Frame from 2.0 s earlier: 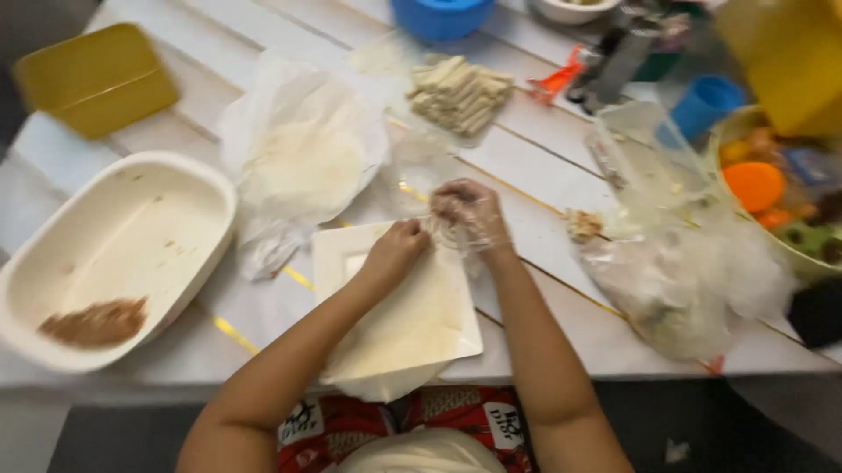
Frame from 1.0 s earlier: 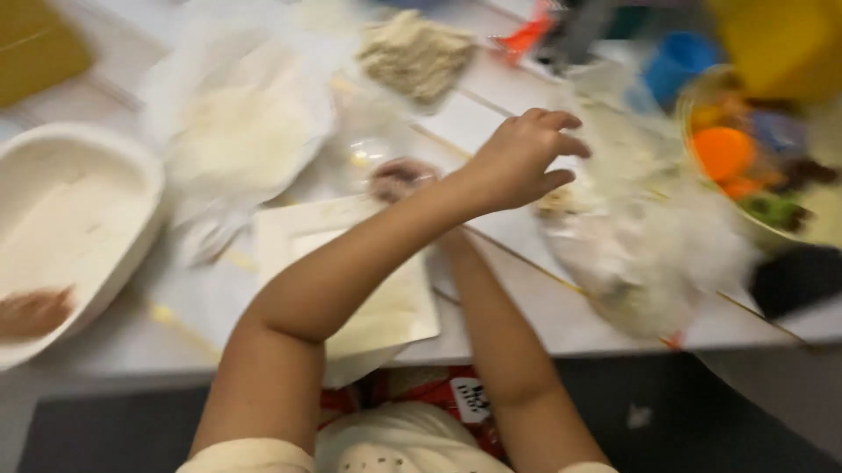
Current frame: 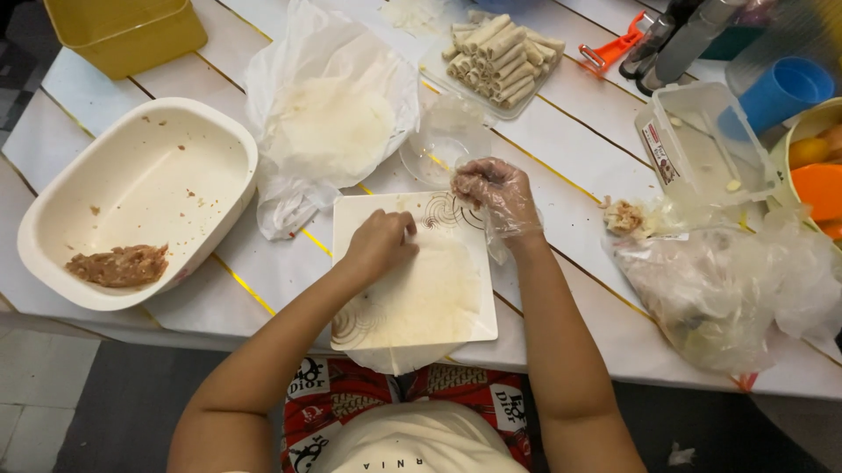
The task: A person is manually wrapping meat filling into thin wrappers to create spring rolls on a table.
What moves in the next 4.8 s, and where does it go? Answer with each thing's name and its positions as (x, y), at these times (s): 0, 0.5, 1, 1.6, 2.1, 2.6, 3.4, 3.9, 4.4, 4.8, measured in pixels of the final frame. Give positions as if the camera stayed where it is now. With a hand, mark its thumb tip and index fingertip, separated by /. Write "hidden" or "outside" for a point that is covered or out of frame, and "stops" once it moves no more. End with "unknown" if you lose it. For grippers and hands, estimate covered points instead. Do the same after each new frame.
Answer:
thin spring roll wrapper: (414, 300) (416, 286) (415, 258) (403, 257) stops
strip of meat filling: (471, 183) (470, 180) (462, 186) (390, 286) (397, 292) (404, 289) (404, 286) (400, 286) (404, 288) (409, 288)
left hand: (410, 250)/(409, 235) (413, 231)/(413, 226) (404, 204)/(404, 172) (361, 282)/(362, 268) (390, 299)/(394, 297) (401, 297)/(399, 289) (400, 301)/(398, 288) (404, 299)/(398, 280) (395, 303)/(395, 282) (408, 303)/(405, 277)
right hand: (457, 181)/(463, 168) (460, 180)/(464, 168) (452, 189)/(456, 174) (386, 295)/(379, 287) (405, 295)/(404, 290) (403, 296)/(405, 285) (410, 295)/(401, 287) (406, 299)/(409, 276) (412, 298)/(412, 277) (423, 295)/(424, 277)

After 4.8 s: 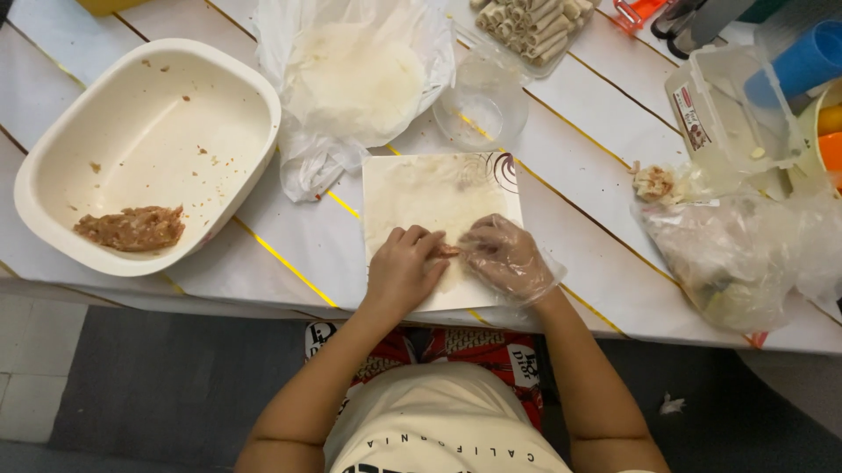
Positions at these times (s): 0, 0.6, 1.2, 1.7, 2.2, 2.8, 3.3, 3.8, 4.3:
left hand: (444, 265)/(441, 239) (442, 257)/(440, 250) (427, 259)/(429, 244) (418, 258)/(420, 258) (435, 261)/(434, 251) (408, 251)/(420, 244) (420, 248)/(417, 247) (417, 245)/(418, 237) (429, 251)/(427, 244)
right hand: (463, 257)/(463, 238) (452, 258)/(447, 251) (434, 263)/(430, 243) (455, 257)/(452, 253) (446, 259)/(444, 248) stops

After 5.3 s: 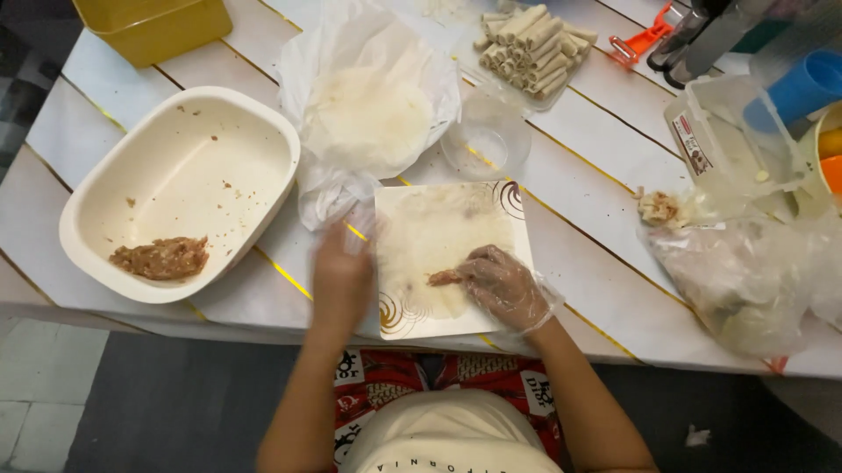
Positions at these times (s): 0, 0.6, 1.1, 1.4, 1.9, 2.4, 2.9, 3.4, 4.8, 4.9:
left hand: (374, 258)/(379, 231) (442, 283)/(444, 279) (441, 289)/(441, 272) (447, 290)/(449, 272) (438, 285)/(441, 283) (450, 284)/(451, 277) (445, 286)/(452, 274) (436, 290)/(443, 268) (342, 158)/(347, 133) (344, 158)/(348, 135)
right hand: (466, 285)/(457, 275) (453, 284)/(450, 279) (460, 285)/(459, 269) (458, 286)/(453, 270) (462, 283)/(459, 278) (468, 279)/(463, 274) (459, 283)/(451, 269) (460, 287)/(453, 266) (209, 254)/(201, 242) (207, 246)/(198, 237)

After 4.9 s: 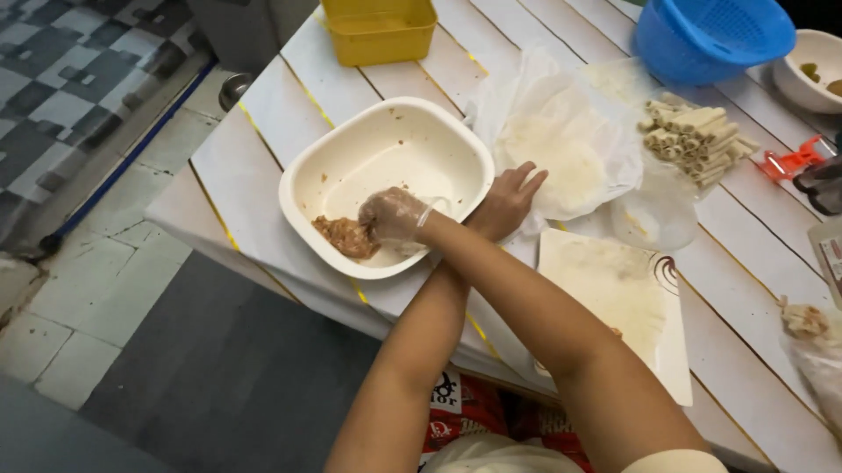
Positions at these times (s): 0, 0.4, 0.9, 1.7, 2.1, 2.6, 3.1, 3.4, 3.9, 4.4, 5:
small pinch of meat filling: hidden (375, 224) (380, 201) (372, 201) (362, 219) (373, 194) (380, 210) (395, 196) (647, 311) (649, 329) hidden
left hand: (527, 190)/(544, 171) (529, 190)/(536, 183) (527, 193)/(531, 189) (527, 195)/(530, 193) (524, 195)/(531, 195) (522, 195)/(530, 194) (524, 193)/(530, 194) (527, 199)/(533, 195) (552, 211)/(563, 209) (612, 334)/(615, 330) (620, 342)/(630, 331)
right hand: (368, 233)/(361, 222) (381, 237)/(370, 228) (375, 215)/(374, 207) (369, 212)/(366, 205) (364, 234)/(354, 224) (372, 198)/(364, 197) (391, 214)/(372, 207) (395, 190)/(403, 203) (652, 325)/(646, 298) (655, 335)/(646, 313) (646, 347)/(634, 317)

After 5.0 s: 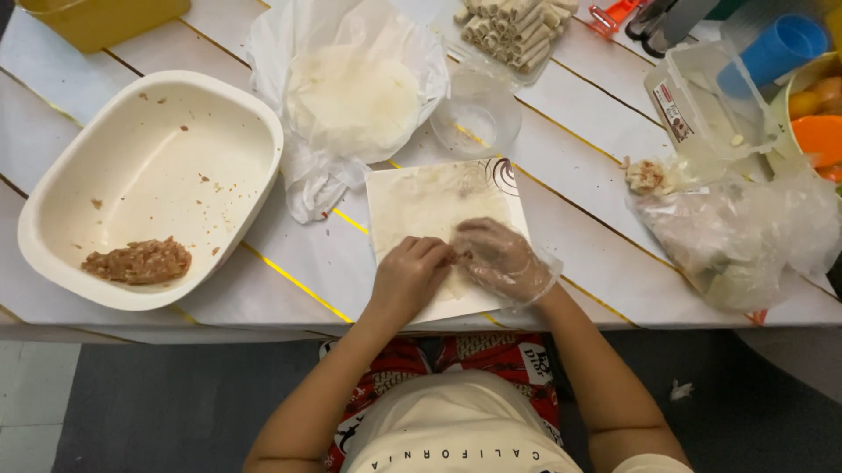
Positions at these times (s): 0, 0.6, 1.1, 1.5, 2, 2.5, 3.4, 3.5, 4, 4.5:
left hand: (447, 267)/(450, 253) (444, 263)/(445, 254) (437, 263)/(441, 259) (438, 264)/(442, 263) (446, 261)/(450, 254) (439, 267)/(442, 264) (442, 264)/(444, 261) (436, 266)/(439, 265) (425, 270)/(429, 270) (436, 269)/(439, 233)
right hand: (458, 268)/(447, 239) (456, 262)/(455, 254) (469, 258)/(466, 248) (464, 263)/(456, 255) (454, 267)/(445, 258) (450, 274)/(444, 250) (456, 262)/(456, 254) (459, 260)/(458, 255) (464, 266)/(460, 253) (456, 264)/(452, 249)

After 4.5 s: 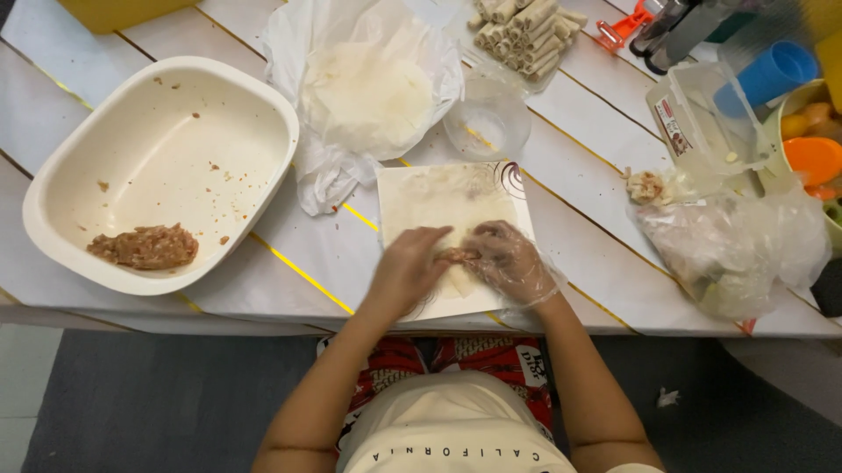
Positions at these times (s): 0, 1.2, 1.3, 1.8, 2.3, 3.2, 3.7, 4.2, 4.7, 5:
thin spring roll wrapper: (449, 226) (454, 234) (454, 233) (456, 227) (459, 231) (456, 227) (457, 224) (464, 234) (455, 237) (454, 230)
left hand: (446, 263)/(451, 228) (440, 253)/(449, 238) (444, 255)/(450, 240) (435, 237)/(439, 215) (426, 239)/(434, 220) (419, 249)/(429, 237) (420, 243)/(429, 235) (509, 213)/(533, 209) (484, 210)/(482, 208) (443, 224)/(445, 225)
right hand: (465, 260)/(462, 244) (467, 247)/(467, 219) (467, 250)/(467, 221) (471, 254)/(456, 247) (494, 166)/(484, 148) (449, 226)/(409, 198) (484, 250)/(464, 235) (561, 237)/(555, 218) (542, 238)/(532, 223) (494, 250)/(480, 240)

